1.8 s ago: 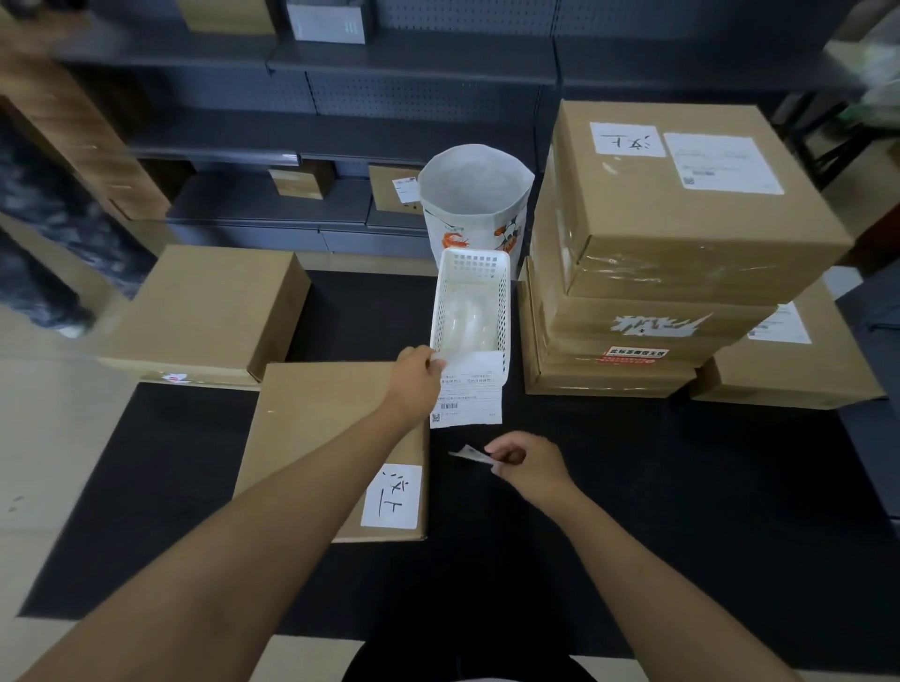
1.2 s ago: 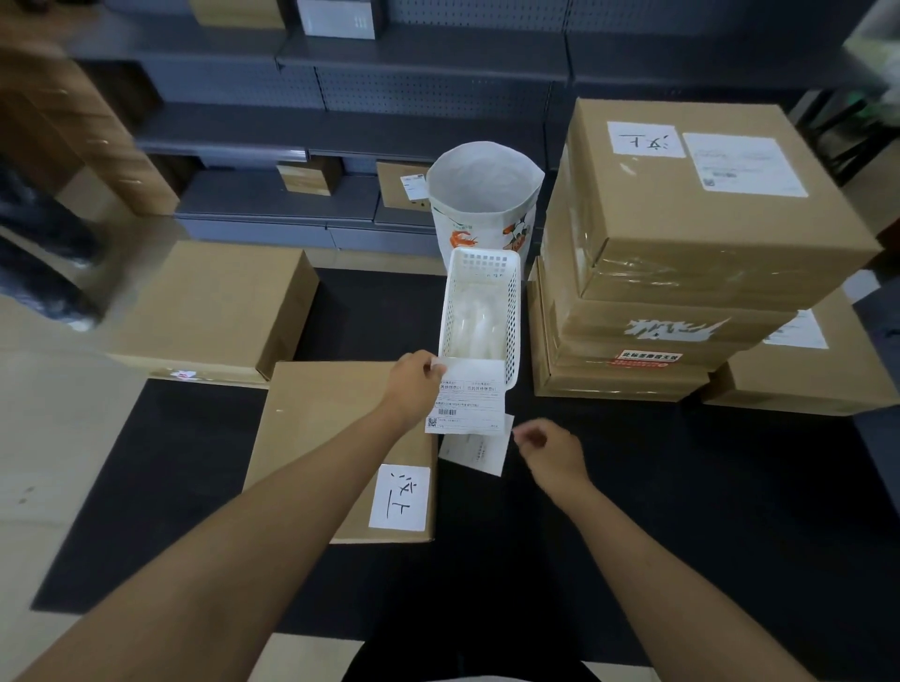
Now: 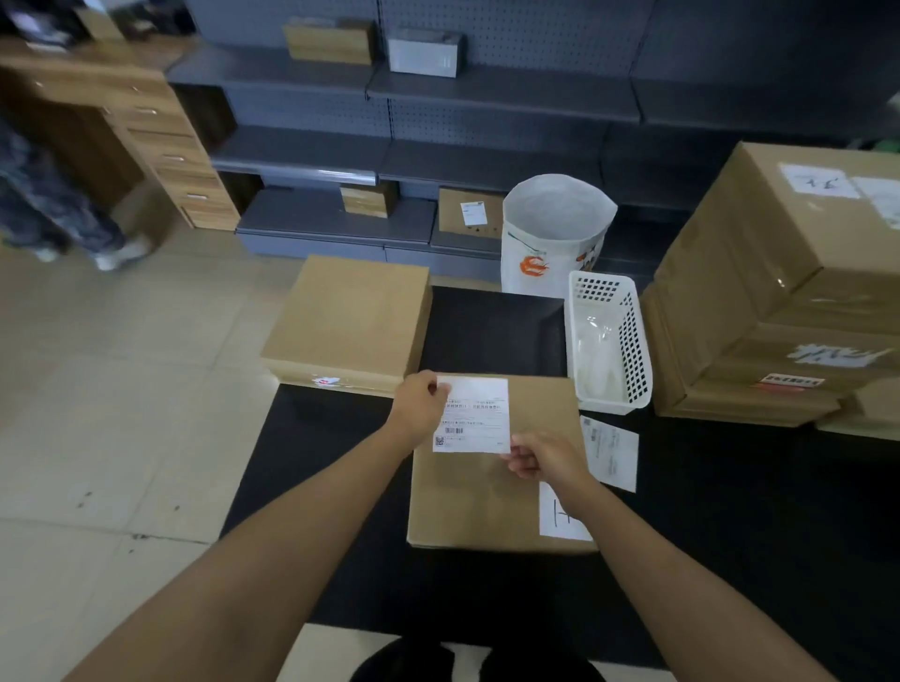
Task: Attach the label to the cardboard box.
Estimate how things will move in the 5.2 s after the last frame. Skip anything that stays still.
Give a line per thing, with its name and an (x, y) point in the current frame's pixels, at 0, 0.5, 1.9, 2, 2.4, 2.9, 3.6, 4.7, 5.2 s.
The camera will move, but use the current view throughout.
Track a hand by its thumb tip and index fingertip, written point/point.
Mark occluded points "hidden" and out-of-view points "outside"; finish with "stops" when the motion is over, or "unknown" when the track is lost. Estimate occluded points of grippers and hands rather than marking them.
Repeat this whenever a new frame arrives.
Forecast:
white shipping label: (472, 415) (466, 421) (474, 428) (472, 430) (471, 435) stops
left hand: (441, 382)/(441, 391) (438, 388)/(439, 397) (488, 450)/(494, 449) (490, 452)/(495, 452) (495, 456)/(498, 456) (496, 464)/(498, 464) (489, 459)/(494, 461) (488, 463)/(492, 466) (485, 466)/(488, 468)
right hand: (512, 441)/(501, 448) (506, 463)/(496, 468) (500, 453)/(490, 461) (503, 454)/(493, 462) (503, 459)/(493, 470) (503, 465)/(492, 477) (505, 457)/(491, 464) (498, 464)/(488, 477) (488, 466)/(490, 479)

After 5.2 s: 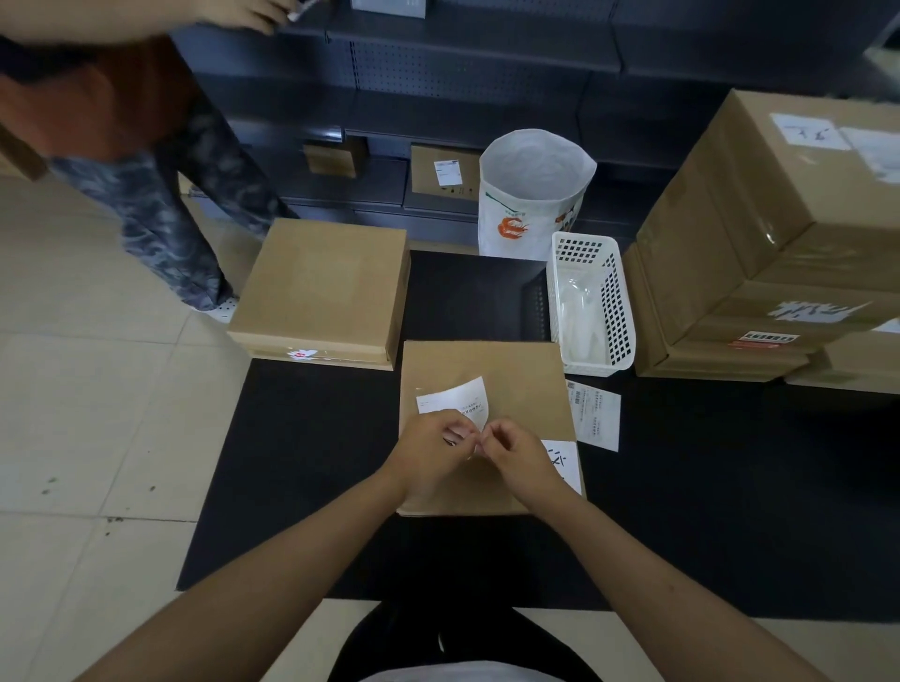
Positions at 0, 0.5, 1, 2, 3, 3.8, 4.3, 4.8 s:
white shipping label: (456, 408) (458, 419) (464, 420) (436, 380) (479, 384) (473, 377) (482, 374) (473, 388)
label backing paper: hidden hidden hidden (605, 431) (616, 303) (610, 313) hidden hidden
left hand: (474, 435)/(478, 436) (439, 413)/(441, 418) (451, 419)/(449, 423) (419, 363)/(417, 370) (482, 355)/(490, 359) (476, 352)/(479, 357) (478, 386)/(481, 387) (442, 406)/(451, 406)
right hand: (478, 435)/(480, 447) (525, 415)/(510, 418) (496, 413)/(487, 426) (631, 406)/(628, 406) (601, 306)/(594, 327) (507, 302)/(508, 345) (508, 380)/(506, 381) (510, 375)/(503, 386)

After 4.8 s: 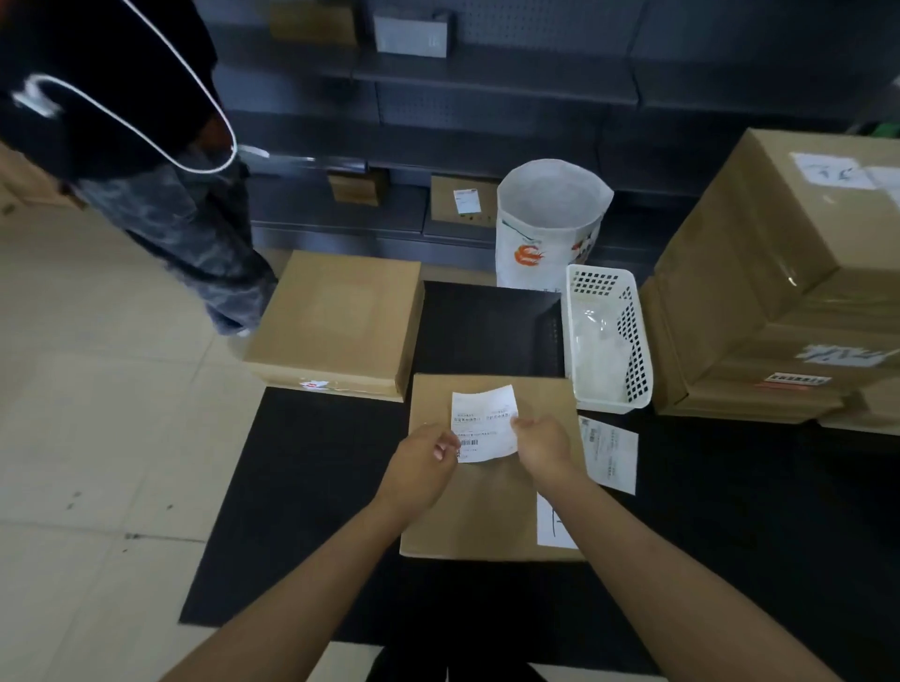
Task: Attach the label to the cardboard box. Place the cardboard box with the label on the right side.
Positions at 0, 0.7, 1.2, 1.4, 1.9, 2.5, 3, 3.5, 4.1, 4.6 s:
cardboard box with handwritten sticker: (494, 465) (494, 465) (494, 465) (494, 465) (494, 465) (494, 465) (494, 465) (495, 476) (479, 490) outside
white shipping label: (484, 423) (485, 425) (483, 428) (482, 431) (481, 438) (481, 438) (481, 438) (481, 438) (463, 432) (782, 582)
left hand: (449, 445)/(458, 445) (482, 442)/(477, 413) (485, 429)/(477, 404) (482, 434)/(473, 402) (463, 423)/(442, 386) (454, 454)/(422, 423) (449, 483)/(425, 445) (435, 472)/(402, 451) (405, 499)/(374, 487) (742, 653)/(690, 596)
right hand: (519, 413)/(513, 424) (488, 437)/(496, 409) (487, 435)/(491, 397) (487, 438)/(492, 402) (491, 431)/(524, 392) (511, 450)/(540, 414) (507, 484)/(534, 441) (558, 471)/(593, 460) (556, 487)/(582, 489) outside

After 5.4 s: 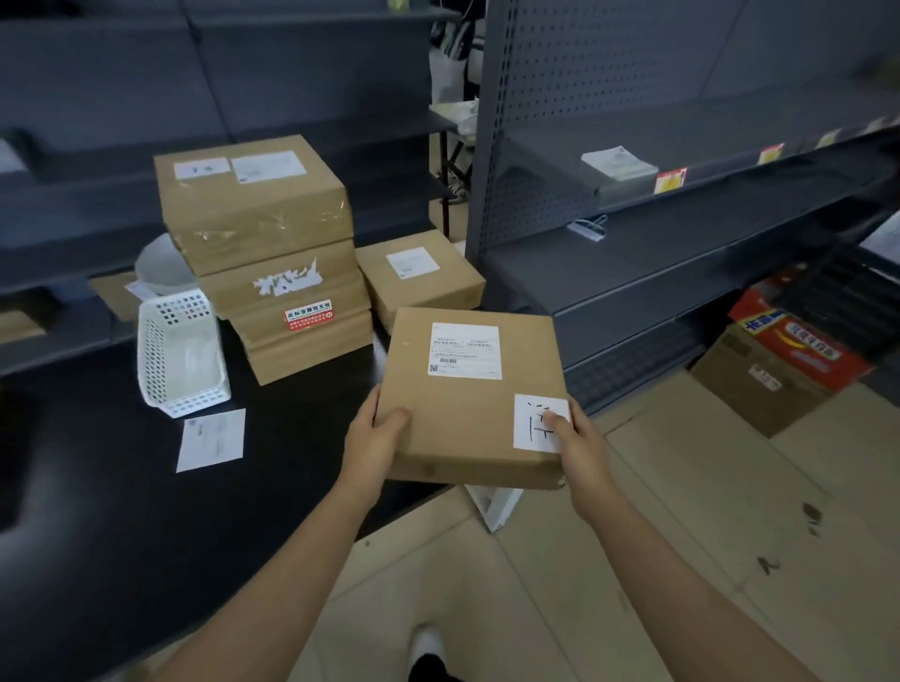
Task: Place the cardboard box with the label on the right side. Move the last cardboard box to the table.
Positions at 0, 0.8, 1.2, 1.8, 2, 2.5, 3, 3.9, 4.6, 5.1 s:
cardboard box with handwritten sticker: (474, 394) (449, 247) (421, 261) (420, 260) (420, 252) (426, 277) stops
white shipping label: (465, 352) (439, 216) (405, 233) (405, 231) (406, 223) (407, 224) (407, 224) hidden hidden hidden
left hand: (408, 405)/(387, 379) (419, 241)/(399, 234) (397, 251)/(376, 247) (394, 250)/(360, 250) (398, 250)/(367, 243) (370, 311)/(353, 295) (174, 442)/(157, 415) outside outside outside
right hand: (545, 413)/(544, 395) (511, 232)/(512, 229) (469, 234)/(471, 230) (470, 228)/(476, 226) (464, 230)/(465, 223) (400, 290)/(390, 275) (247, 401)/(237, 377) outside outside outside

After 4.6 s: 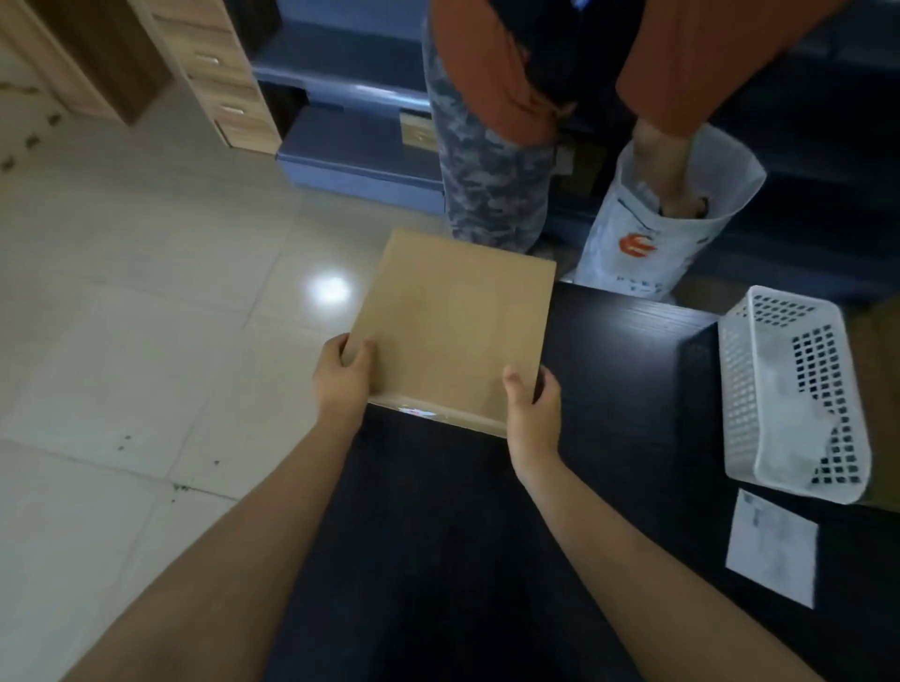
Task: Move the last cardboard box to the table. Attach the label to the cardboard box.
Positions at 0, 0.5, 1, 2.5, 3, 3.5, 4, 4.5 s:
plain cardboard box: (453, 328) (459, 345) (592, 493) (633, 583) stops
white shipping label: (772, 547) (772, 547) (772, 547) (766, 544) (762, 564) (826, 557) (666, 532) (648, 572)
left hand: (365, 338)/(353, 333) (369, 357)/(360, 354) (501, 528)/(480, 511) (767, 515)/(754, 502) (772, 511)/(758, 482) (759, 509)/(752, 471) (722, 607)/(708, 566) (670, 620)/(670, 572)
right hand: (510, 368)/(539, 362) (519, 393)/(550, 383) (694, 571)/(723, 544) (799, 565)/(818, 517) (826, 562)/(819, 542) (885, 541)/(868, 511) (708, 570)/(684, 557) (673, 609)/(637, 595)

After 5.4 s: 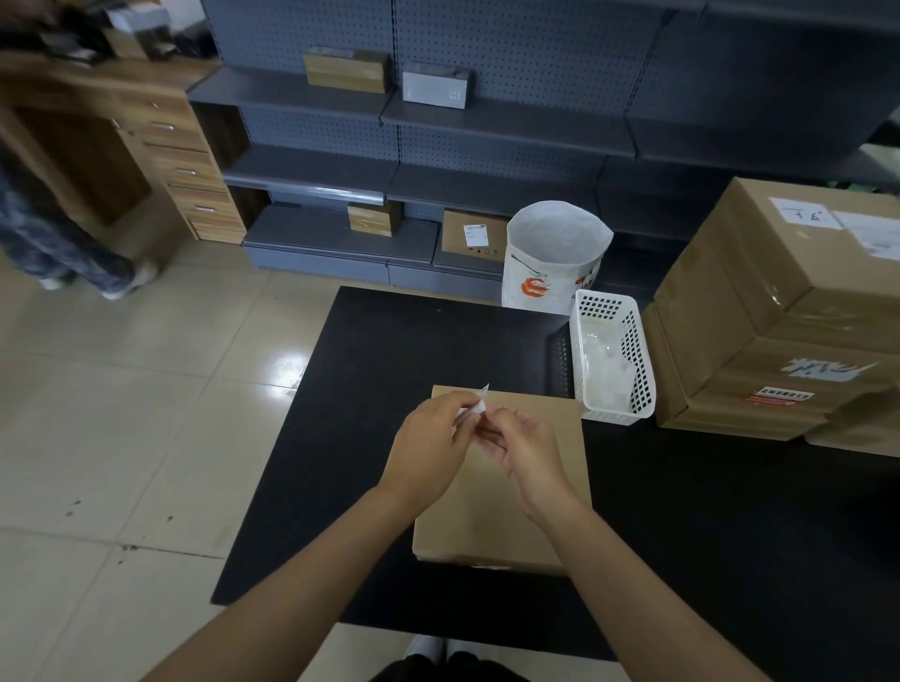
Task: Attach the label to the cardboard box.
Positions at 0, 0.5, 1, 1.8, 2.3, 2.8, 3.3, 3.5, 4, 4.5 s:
white shipping label: (475, 408) (467, 399) (473, 447) (488, 433) (493, 433) (452, 375) (511, 366) (544, 355) (580, 340) (582, 340)
label backing paper: hidden hidden hidden hidden hidden (552, 459) (577, 430) (609, 392) (616, 348) (631, 344)
left hand: (476, 411)/(481, 397) (470, 419)/(474, 399) (469, 425)/(477, 418) (437, 418)/(444, 417) (455, 416)/(462, 419) (415, 366)/(421, 365) (487, 362)/(493, 361) (522, 349)/(528, 348) (562, 336)/(567, 335) (563, 337)/(568, 336)
right hand: (487, 410)/(470, 410) (482, 418)/(463, 422) (478, 419)/(470, 422) (536, 447)/(515, 444) (511, 433)/(518, 432) (560, 479)/(562, 478) (582, 436)/(580, 443) (613, 400)/(610, 393) (608, 368)/(625, 350) (631, 356)/(626, 355)

